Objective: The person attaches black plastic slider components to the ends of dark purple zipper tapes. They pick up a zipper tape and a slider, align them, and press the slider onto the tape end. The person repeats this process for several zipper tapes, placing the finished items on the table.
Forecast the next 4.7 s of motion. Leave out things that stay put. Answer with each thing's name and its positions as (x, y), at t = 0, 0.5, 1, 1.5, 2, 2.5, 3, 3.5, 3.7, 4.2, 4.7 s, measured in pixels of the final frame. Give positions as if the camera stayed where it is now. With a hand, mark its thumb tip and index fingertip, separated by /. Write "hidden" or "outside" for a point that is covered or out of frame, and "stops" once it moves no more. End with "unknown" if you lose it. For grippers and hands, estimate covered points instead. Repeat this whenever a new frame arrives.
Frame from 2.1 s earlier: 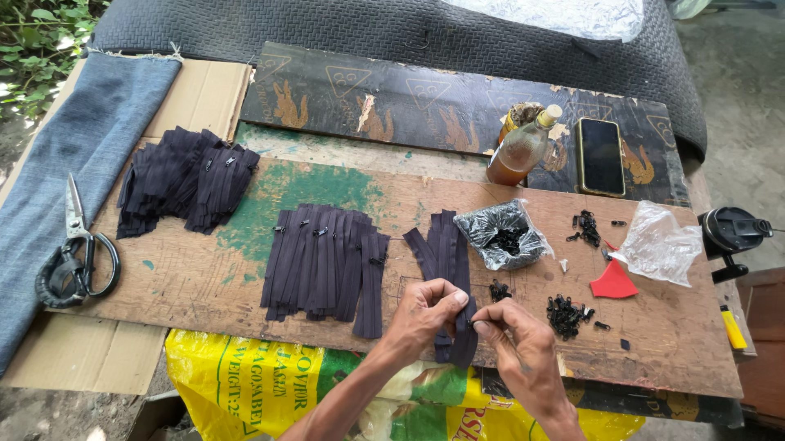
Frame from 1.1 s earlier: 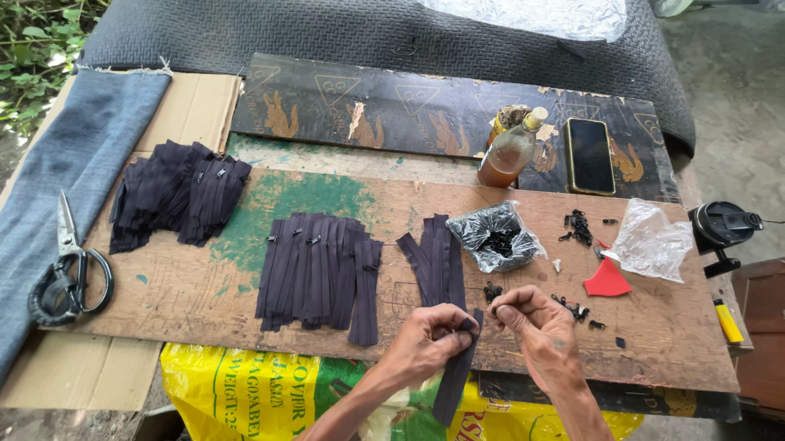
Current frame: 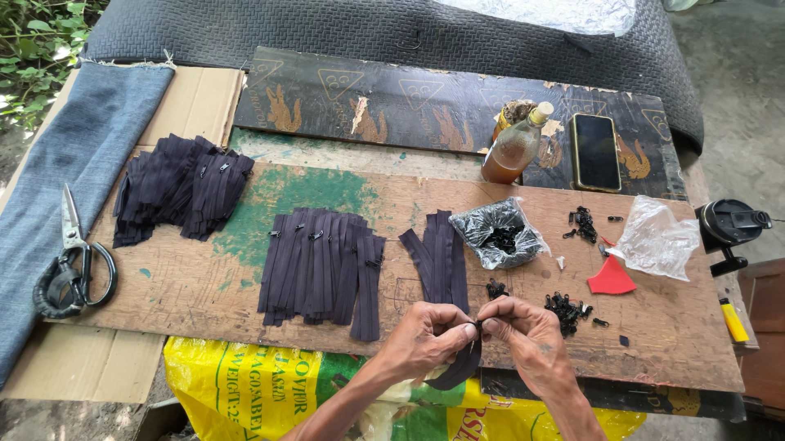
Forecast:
black zipper slider: (478, 323) (475, 320) (467, 305) (466, 315) (471, 320) (477, 321) stops
left hand: (472, 330)/(473, 340) (471, 324)/(473, 325) (462, 314)/(463, 319) (463, 321)/(464, 326) (465, 327)/(465, 334) (470, 323)/(472, 330) (468, 325)/(475, 326) (470, 328)/(473, 331) (468, 329)/(469, 334) (467, 327)/(472, 328) (468, 324)/(471, 326)
right hand: (487, 323)/(483, 315) (482, 323)/(478, 317) (474, 325)/(474, 301) (481, 331)/(483, 303) (480, 338)/(481, 308) (485, 337)/(486, 312) (487, 333)/(482, 314) stops

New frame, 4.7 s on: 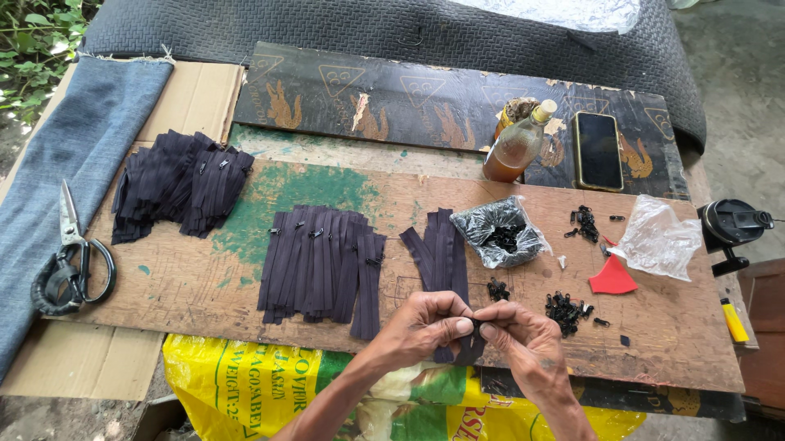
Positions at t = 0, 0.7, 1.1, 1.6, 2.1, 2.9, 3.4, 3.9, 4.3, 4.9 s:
dark purple zipper tape: (469, 347) (471, 345) (477, 346) (470, 348) (454, 339) (448, 349) (462, 342) (455, 349) (460, 354) (448, 347)
black zipper slider: (477, 323) (482, 319) (483, 320) (477, 319) (467, 311) (486, 307) (495, 316) (478, 318) (476, 320) (474, 313)
left hand: (469, 324)/(472, 325) (473, 321)/(475, 322) (474, 318)/(477, 323) (472, 317)/(472, 322) (460, 308)/(463, 313) (467, 319)/(463, 316) (466, 321)/(469, 320) (465, 321)/(471, 320) (468, 326)/(471, 330) (463, 322)/(464, 322)
right hand: (485, 330)/(480, 317) (486, 326)/(490, 310) (488, 328)/(492, 322) (480, 323)/(483, 317) (459, 334)/(471, 311) (495, 310)/(495, 301) (506, 320)/(501, 310) (489, 322)/(483, 311) (485, 324)/(480, 314) (485, 320)/(482, 307)

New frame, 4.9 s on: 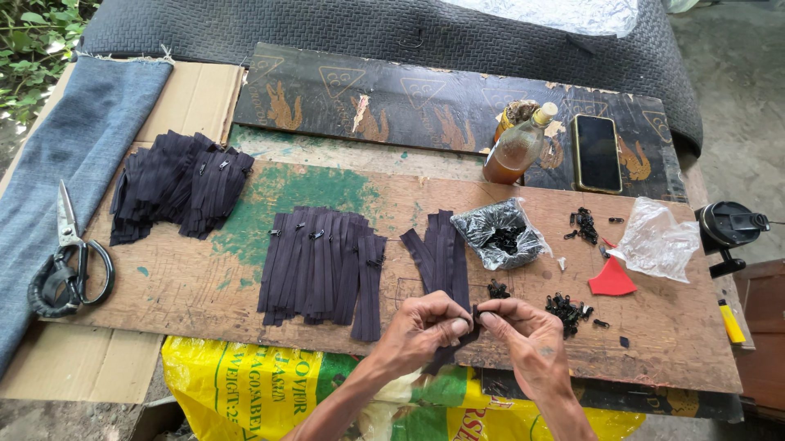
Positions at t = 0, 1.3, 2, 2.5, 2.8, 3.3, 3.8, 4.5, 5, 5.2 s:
dark purple zipper tape: (450, 349) (451, 357) (478, 352) (472, 347) (465, 351) (462, 353) (463, 352) (458, 352) (463, 350) (467, 351)

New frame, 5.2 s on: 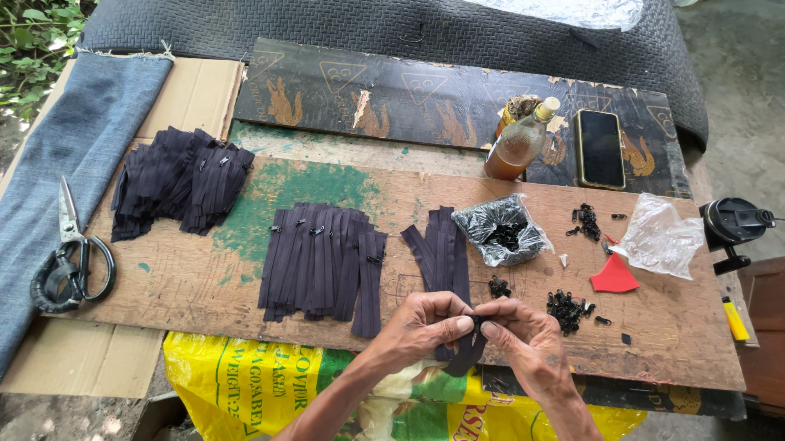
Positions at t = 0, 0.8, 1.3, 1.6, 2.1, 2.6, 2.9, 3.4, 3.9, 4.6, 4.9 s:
dark purple zipper tape: (467, 349) (468, 352) (474, 350) (472, 350) (471, 350) (466, 340) (461, 341) (451, 342) (354, 305) (351, 260) (351, 260)
black zipper slider: (477, 320) (480, 320) (480, 318) (479, 318) (479, 320) (473, 318) (467, 318) (460, 323) hidden hidden hidden
left hand: (468, 322)/(474, 323) (474, 318)/(473, 321) (470, 317)/(474, 324) (471, 319)/(471, 324) (472, 322)/(471, 327) (467, 311)/(470, 314) (462, 306)/(464, 314) (451, 293)/(449, 306) (370, 240)/(363, 243) (356, 305)/(365, 266) (390, 272)/(383, 252)
right hand: (487, 329)/(483, 312) (483, 320)/(483, 314) (486, 325)/(488, 319) (483, 325)/(484, 319) (482, 327)/(485, 322) (479, 334)/(489, 319) (475, 332)/(475, 317) (471, 325)/(468, 320) (413, 332)/(408, 316) (406, 288)/(405, 256) (426, 281)/(428, 252)

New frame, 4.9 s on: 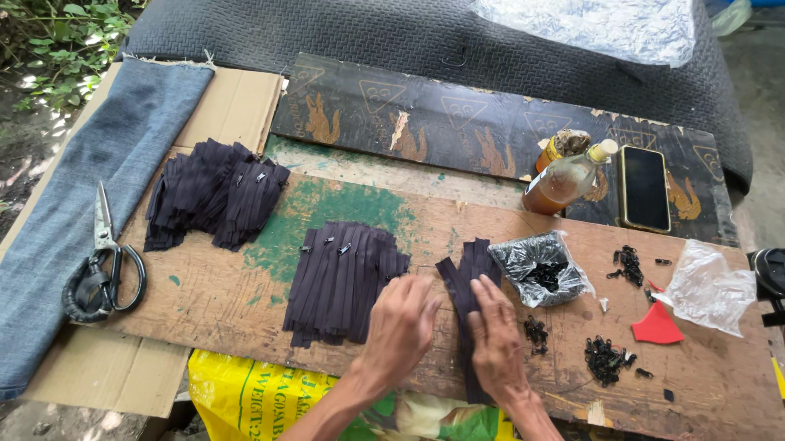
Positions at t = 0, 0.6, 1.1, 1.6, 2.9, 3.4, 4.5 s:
dark purple zipper tape: (454, 284) (453, 307) (481, 366) (494, 368) (497, 383) (482, 376) (491, 377)
left hand: (435, 303)/(428, 281) (440, 284)/(431, 290) (492, 344)/(489, 337) (510, 363)/(492, 338) (523, 372)/(520, 365) (501, 361)/(499, 362) (513, 360)/(513, 356)
right hand: (470, 315)/(473, 284) (489, 307)/(485, 288) (498, 312)/(489, 289) (532, 342)/(513, 332) (529, 348)/(520, 347) (574, 342)/(570, 332) (576, 350)/(569, 338)

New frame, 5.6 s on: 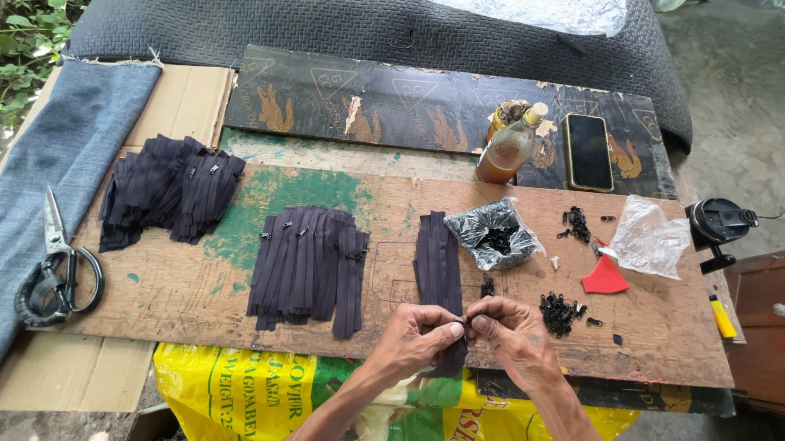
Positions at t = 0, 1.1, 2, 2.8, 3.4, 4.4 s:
left hand: (460, 328)/(464, 334) (448, 315)/(452, 318) (444, 321)/(447, 325) (449, 328)/(448, 328) (449, 326)/(447, 329) (448, 326)/(454, 327)
right hand: (479, 323)/(474, 314) (470, 314)/(466, 291) (461, 336)/(463, 300) (460, 336)/(455, 300) (463, 339)/(458, 323) (466, 333)/(462, 314)

